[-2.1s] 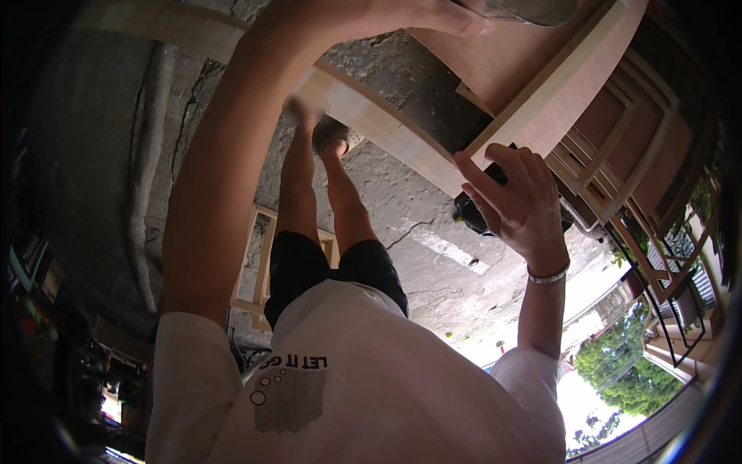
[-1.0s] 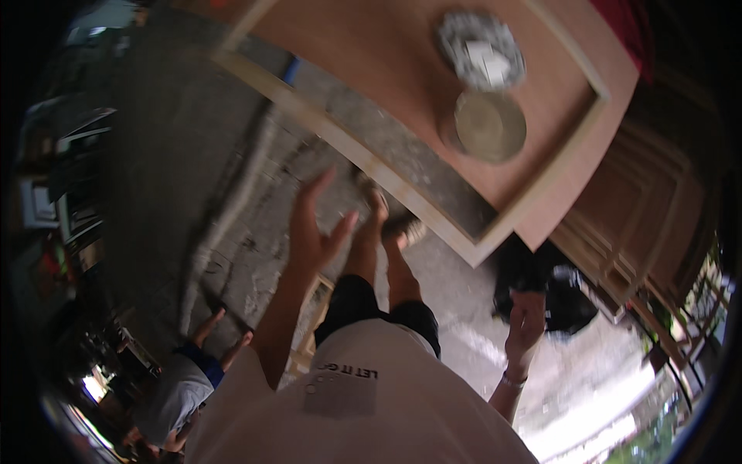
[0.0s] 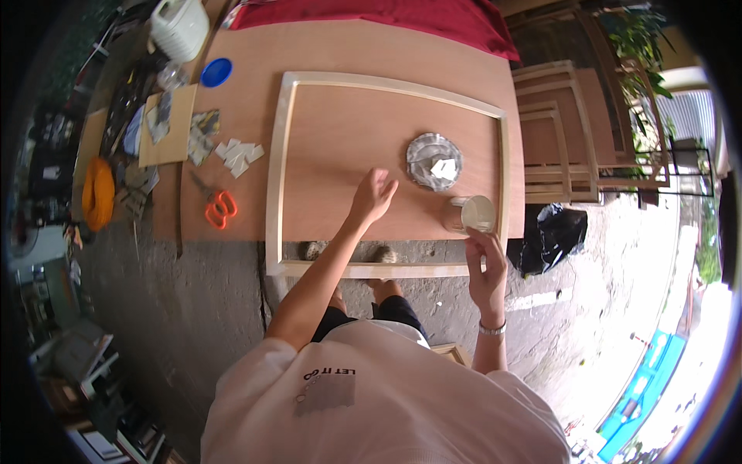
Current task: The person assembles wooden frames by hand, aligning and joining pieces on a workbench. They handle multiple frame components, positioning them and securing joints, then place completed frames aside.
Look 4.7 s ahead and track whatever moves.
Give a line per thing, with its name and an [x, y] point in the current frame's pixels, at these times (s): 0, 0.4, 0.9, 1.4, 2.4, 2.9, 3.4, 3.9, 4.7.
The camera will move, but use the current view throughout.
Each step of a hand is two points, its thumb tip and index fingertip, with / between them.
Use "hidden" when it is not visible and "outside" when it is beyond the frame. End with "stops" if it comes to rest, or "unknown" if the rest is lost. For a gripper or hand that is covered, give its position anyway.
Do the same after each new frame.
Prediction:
crinkled foil plate: [434, 161] [435, 161] [433, 166] [432, 165] [418, 170] [403, 159] [405, 153] [407, 150] [434, 164]
pile of white paper scraps: [444, 169] [443, 169] [441, 171] [439, 170] [416, 181] [417, 169] [417, 159] [414, 156] [443, 169]
left hand: [393, 180]/[383, 171] [417, 144]/[415, 133] [413, 143]/[411, 140] [430, 140]/[429, 138] [395, 166]/[395, 164] [378, 152]/[377, 149] [385, 161]/[382, 157] [390, 156]/[388, 152] [292, 171]/[281, 165]
right hand: [471, 244]/[470, 227] [479, 171]/[462, 157] [461, 162]/[446, 155] [455, 152]/[442, 151] [421, 174]/[399, 166] [384, 158]/[373, 148] [387, 147]/[384, 138] [380, 144]/[380, 138] [525, 202]/[525, 207]

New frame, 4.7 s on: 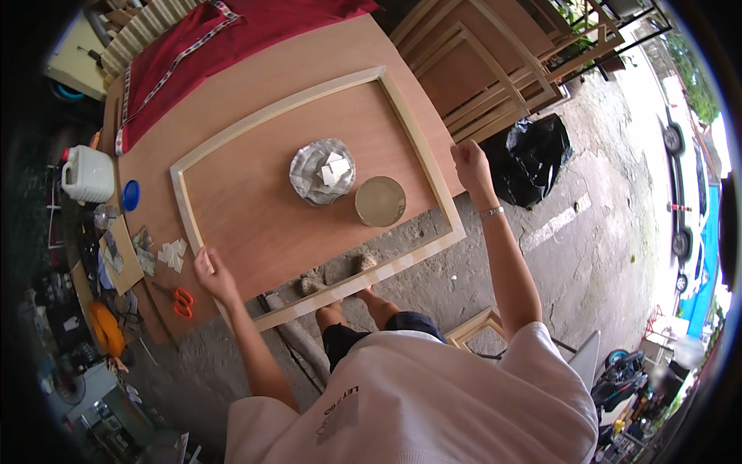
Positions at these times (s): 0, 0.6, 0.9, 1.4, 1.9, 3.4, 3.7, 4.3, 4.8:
large wooden frame with taped edge: [315, 197] [311, 198] [308, 196] [329, 189] [468, 182] [560, 168] [491, 125] [453, 119] [451, 116]
left hand: [213, 247]/[205, 246] [194, 263]/[195, 261] [185, 285]/[185, 277] [159, 327]/[161, 312] [130, 329]/[130, 282] [478, 166]/[475, 166] [454, 127]/[442, 115] [421, 142]/[404, 118] [421, 144]/[403, 122]
right hand: [448, 146]/[454, 151] [428, 143]/[428, 144] [459, 152]/[454, 150] [554, 232]/[542, 221] [637, 266]/[632, 248] [654, 200]/[650, 195] [550, 122]/[547, 119] [498, 99]/[495, 99] [494, 93]/[492, 93]

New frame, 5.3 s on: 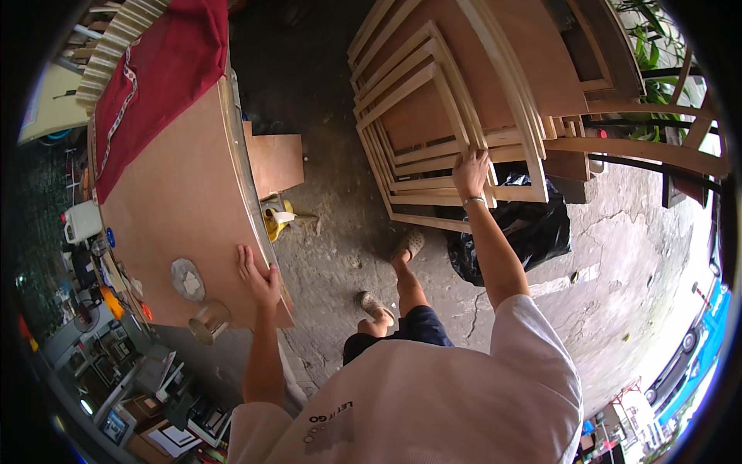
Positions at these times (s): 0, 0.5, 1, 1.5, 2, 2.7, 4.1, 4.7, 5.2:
smaller plain wooden frame: [397, 379] [397, 379] [397, 379] [397, 379] [391, 379] [391, 376] [219, 416] [206, 277] [204, 268]
left hand: [272, 265]/[248, 247] [272, 264]/[248, 245] [290, 237]/[271, 221] [346, 338]/[356, 333] [267, 366]/[268, 358] [253, 361]/[252, 352] [150, 384]/[159, 378] [174, 307]/[181, 308] [178, 300]/[181, 305]
right hand: [462, 154]/[474, 146] [446, 183]/[459, 178] [434, 362]/[433, 364] [372, 410]/[372, 409] [376, 398]/[380, 402] [377, 391]/[378, 390] outside [266, 279]/[275, 272] [258, 283]/[256, 272]

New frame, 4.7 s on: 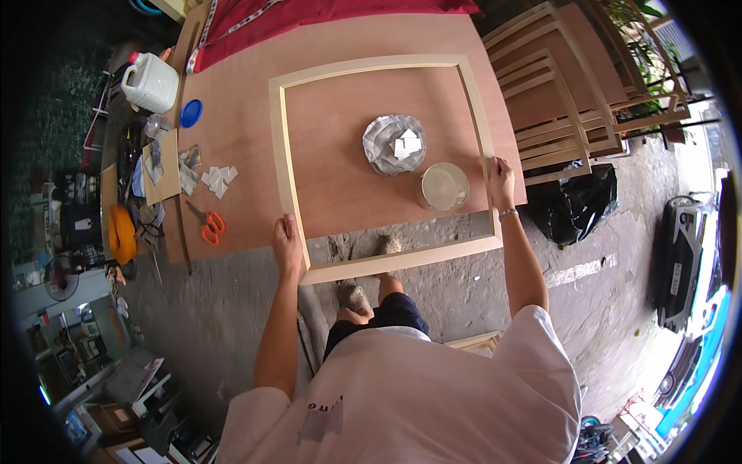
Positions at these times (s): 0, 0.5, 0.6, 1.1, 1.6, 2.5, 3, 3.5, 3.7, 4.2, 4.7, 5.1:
smaller plain wooden frame: [386, 166] [382, 158] [384, 155] [384, 155] [378, 150] stops
crinkled foil plate: [394, 144] [394, 144] [394, 144] [394, 144] [397, 146] [407, 98] [597, 171] [598, 198] [595, 195] [587, 193] [583, 201] [589, 196]
clear plastic cup: [442, 187] [442, 187] [442, 187] [424, 184] stops
pile of white paper scraps: [407, 144] [407, 144] [407, 144] [407, 144] [409, 147] [417, 103] [610, 180] [606, 200] [604, 195] hidden hidden hidden
left hand: [290, 215]/[293, 225] [304, 204]/[291, 222] [303, 208]/[287, 223] [301, 207]/[281, 195] [376, 150]/[369, 151] [382, 77]/[397, 81] [589, 148]/[590, 152] [588, 183]/[591, 192] [588, 180]/[587, 189] [588, 190]/[585, 190] [584, 190]/[581, 192] [590, 183]/[588, 189]
right hand: [493, 158]/[491, 159] [489, 157]/[489, 147] [484, 183]/[483, 166] [433, 212]/[441, 193] [431, 144]/[434, 138] [440, 88]/[428, 96] [614, 175]/[610, 177] [598, 203]/[600, 208] [580, 191]/[588, 200] [610, 223]/[608, 221] [614, 220]/[610, 219] [597, 210]/[595, 214]

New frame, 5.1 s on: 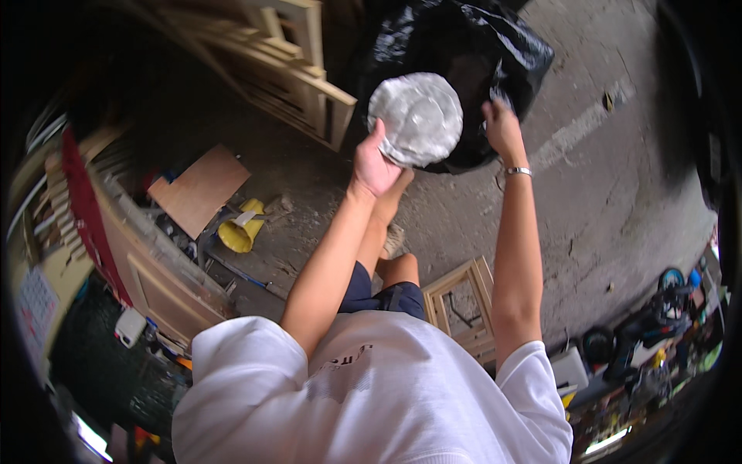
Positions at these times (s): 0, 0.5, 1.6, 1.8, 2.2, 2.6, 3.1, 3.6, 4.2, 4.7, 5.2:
crinkled foil plate: [415, 119] [316, 317] [172, 318] stops
small white paper strip: hidden hidden hidden hidden hidden [208, 370] [248, 374] [263, 402] [239, 415] [219, 423] [222, 402]
left hand: [378, 116]/[403, 107] [279, 350]/[292, 325] [194, 342]/[194, 341] [193, 340]/[191, 340] [187, 327]/[184, 327] [205, 370]/[206, 367] [248, 360]/[225, 351] [268, 343]/[240, 335] [234, 411]/[235, 404] [213, 420]/[217, 417] [208, 385]/[214, 382]
right hand: [484, 102]/[490, 105] [451, 234]/[455, 240] [345, 312]/[351, 308] [341, 300]/[347, 298] [325, 344]/[328, 342] [232, 379]/[230, 371] [246, 374]/[247, 371] [263, 405]/[263, 399] [240, 423]/[239, 417] [219, 428]/[219, 422] [222, 403]/[221, 402]

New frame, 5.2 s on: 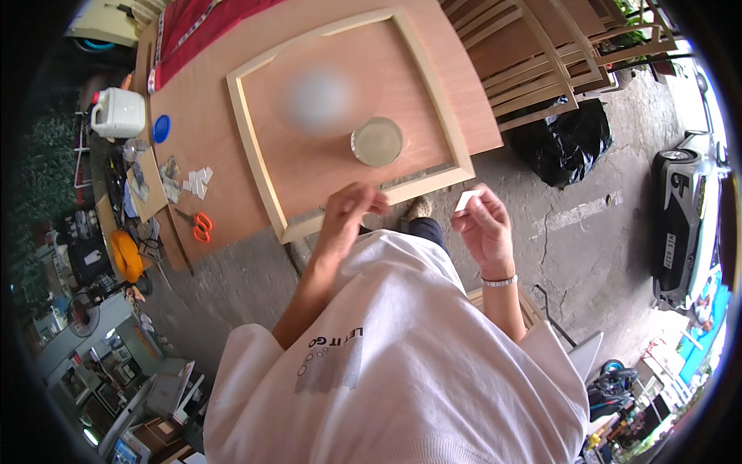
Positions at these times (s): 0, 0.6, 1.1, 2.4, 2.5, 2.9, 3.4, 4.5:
small white paper strip: [467, 201] [456, 275] [508, 262] [379, 137] [378, 135] [377, 133] [377, 130] [383, 128]
left hand: [370, 190]/[380, 198] [400, 238]/[404, 196] [445, 198]/[462, 162] [309, 290]/[311, 289] [314, 292]/[316, 290] [350, 291]/[350, 288] [353, 281]/[350, 277] [388, 196]/[396, 198]
right hand: [474, 198]/[468, 197] [465, 275]/[459, 276] [513, 267]/[507, 261] [385, 141]/[382, 138] [380, 139]/[378, 136] [389, 143]/[389, 141] [384, 123]/[380, 120] [390, 124]/[387, 124]

